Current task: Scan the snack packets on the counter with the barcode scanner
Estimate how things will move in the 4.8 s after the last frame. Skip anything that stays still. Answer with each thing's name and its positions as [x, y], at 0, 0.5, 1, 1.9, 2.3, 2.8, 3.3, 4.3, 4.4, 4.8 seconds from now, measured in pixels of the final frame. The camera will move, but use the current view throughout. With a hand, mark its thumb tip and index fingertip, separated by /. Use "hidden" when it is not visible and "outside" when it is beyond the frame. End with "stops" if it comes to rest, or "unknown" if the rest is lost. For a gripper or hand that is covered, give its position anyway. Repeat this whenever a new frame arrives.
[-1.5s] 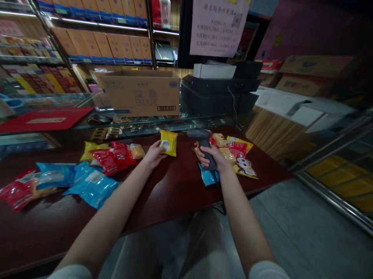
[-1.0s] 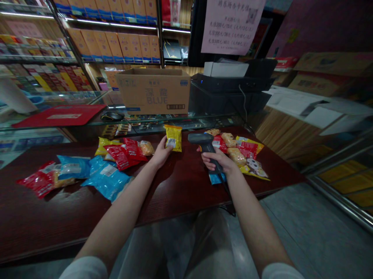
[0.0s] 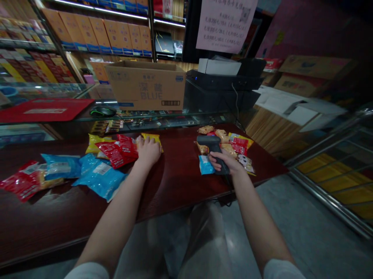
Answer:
black barcode scanner: [214, 150] [205, 141] [204, 141] [203, 142] [209, 139] [214, 136] [202, 141] [206, 139] [207, 139] [228, 140]
small blue snack packet: [206, 165] [192, 154] [173, 134] [171, 133] [142, 136] stops
clear-wrapped biscuit: [203, 148] [203, 148] [203, 148] [203, 148] [203, 148] [194, 139] [169, 137] [153, 144] [151, 144] [145, 147]
clear-wrapped biscuit: [228, 150] [228, 150] [228, 150] [228, 150] [228, 150] [228, 150] [228, 150] [228, 150] [228, 150] [219, 143]
left hand: [160, 146]/[163, 143] [186, 158]/[188, 146] [171, 145]/[167, 133] [167, 143]/[166, 129] [155, 143]/[155, 135] [190, 145]/[191, 131] [173, 136]/[170, 137] [153, 142]/[146, 138] [152, 140]/[151, 129] [183, 144]/[183, 137]
right hand: [209, 154]/[212, 155] [200, 138]/[197, 139] [202, 146]/[199, 146] [199, 147]/[199, 147] [204, 143]/[206, 144] [209, 138]/[206, 137] [199, 146]/[194, 144] [204, 143]/[198, 143] [204, 143]/[198, 143] [224, 143]/[222, 146]

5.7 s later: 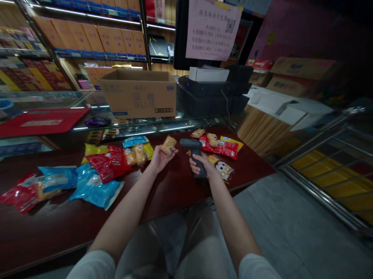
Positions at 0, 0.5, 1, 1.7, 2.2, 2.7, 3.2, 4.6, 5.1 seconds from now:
black barcode scanner: [195, 151] [190, 155] [191, 157] [214, 144] [212, 153] [190, 144] [187, 151] [188, 159] [198, 152]
clear-wrapped biscuit: [169, 144] [165, 143] [166, 144] [160, 148] stops
yellow snack packet with cartoon face: [222, 167] [222, 167] [222, 167] [201, 159] [188, 154] [159, 152] [152, 156] hidden [152, 149]
left hand: [164, 145]/[172, 143] [160, 143]/[166, 141] [162, 144]/[167, 141] [206, 166]/[200, 157] [188, 157]/[183, 149] [157, 151]/[157, 147] [144, 145]/[160, 144] unknown
right hand: [192, 155]/[188, 154] [188, 158]/[184, 158] [186, 162]/[185, 161] [210, 150]/[211, 152] [207, 158]/[205, 157] [187, 146]/[183, 147] [185, 155]/[181, 155] [187, 166]/[183, 164] [195, 157]/[191, 156]

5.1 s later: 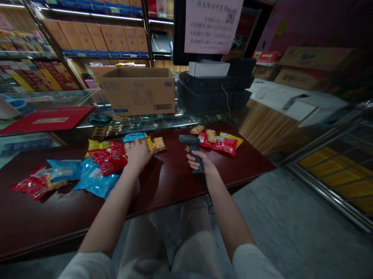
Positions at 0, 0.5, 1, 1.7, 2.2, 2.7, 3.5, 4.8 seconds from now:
black barcode scanner: [194, 147] [206, 143] [203, 143] [181, 162] [187, 158] [223, 148] [229, 149] [184, 152]
yellow snack packet with cartoon face: [150, 144] [160, 164] stops
clear-wrapped biscuit: [198, 129] [196, 129] [185, 126] [151, 144] [149, 146] hidden hidden hidden
clear-wrapped biscuit: [211, 136] [211, 136] [211, 136] [211, 136] [211, 136] [211, 136] [203, 138] [158, 141]
left hand: [155, 148]/[145, 142] [197, 134]/[192, 127] [183, 126]/[183, 129] [146, 144]/[156, 144] [149, 146]/[150, 144] [177, 145]/[172, 136] [198, 139]/[199, 133] [150, 133]/[156, 130]
right hand: [191, 152]/[187, 151] [205, 142]/[201, 144] [202, 143]/[198, 144] [176, 166]/[174, 165] [182, 163]/[180, 160] [220, 149]/[222, 154] [228, 148]/[227, 156] [182, 155]/[179, 156]

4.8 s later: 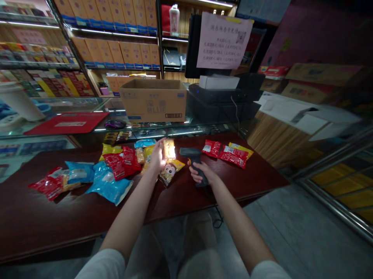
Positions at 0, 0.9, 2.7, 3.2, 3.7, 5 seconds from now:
black barcode scanner: [195, 160] [223, 150] [196, 153] [206, 150] [214, 148] [196, 153]
red snack packet: [212, 149] [212, 149] [165, 138] [161, 147] stops
red snack packet: [234, 157] [234, 157] [234, 157] [217, 161] [204, 165] [172, 145]
yellow snack packet: [242, 150] [242, 150] [242, 150] [225, 151] [206, 152] [214, 154]
left hand: [162, 140]/[167, 137] [179, 150]/[179, 142] [166, 146]/[160, 136] [160, 150]/[156, 138] [178, 167]/[181, 159] [167, 154]/[167, 137]
right hand: [194, 164]/[189, 165] [220, 150]/[221, 154] [194, 157]/[190, 156] unknown

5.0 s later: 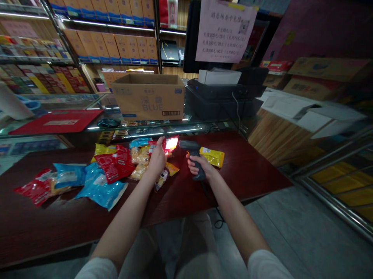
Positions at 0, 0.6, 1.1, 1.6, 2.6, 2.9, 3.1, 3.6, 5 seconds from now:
black barcode scanner: [194, 153] [201, 151] [227, 148] [236, 150] [198, 161] [199, 161] [203, 160] [201, 160] [130, 165]
red snack packet: [170, 145] [163, 140] [149, 149] stops
yellow snack packet: [212, 157] [212, 157] [212, 157] [210, 156] [175, 154] [174, 153] [162, 145] [138, 143] [141, 147]
left hand: [164, 154]/[164, 137] [162, 149]/[151, 134] [175, 152]/[173, 140] [202, 160]/[200, 148] [169, 162]/[168, 141] [170, 160]/[165, 141] [161, 151]/[148, 135] [152, 149]/[147, 136] [131, 168]/[141, 166]
right hand: [189, 157]/[187, 157] [196, 154]/[193, 152] [225, 147]/[220, 146] [232, 150]/[227, 149] [195, 163]/[191, 166] [196, 163]/[192, 165] [201, 161]/[193, 160] [200, 161]/[193, 161] [148, 148]/[156, 147]

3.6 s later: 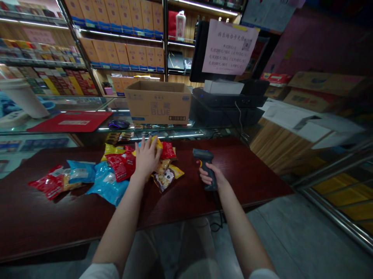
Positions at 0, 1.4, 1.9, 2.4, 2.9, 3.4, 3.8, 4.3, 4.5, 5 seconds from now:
black barcode scanner: [206, 163] [140, 164] [151, 168] [182, 167] [181, 168] [162, 162] [142, 159] [141, 160] [145, 162] [154, 166]
yellow snack packet with cartoon face: [167, 177] [167, 177] [167, 177] [167, 177] [167, 177] [167, 177] [167, 177] [176, 171] [199, 160] [221, 168]
yellow snack packet: [153, 143] [152, 147] [202, 151] [207, 155] [204, 156] [229, 155] [234, 155] stops
left hand: [159, 150]/[156, 138] [142, 167]/[150, 166] [153, 168]/[161, 169] [186, 166]/[189, 172] [185, 168]/[186, 173] [163, 160]/[173, 164] [138, 157]/[147, 169] [139, 159]/[148, 168] unknown
right hand: [205, 163]/[198, 163] [155, 150]/[162, 149] [208, 148]/[211, 146] [211, 152]/[212, 151] [209, 152]/[208, 149] [233, 151]/[241, 149] [220, 156]/[228, 151] [178, 171]/[186, 166] [200, 159]/[208, 155] [216, 157]/[215, 155]

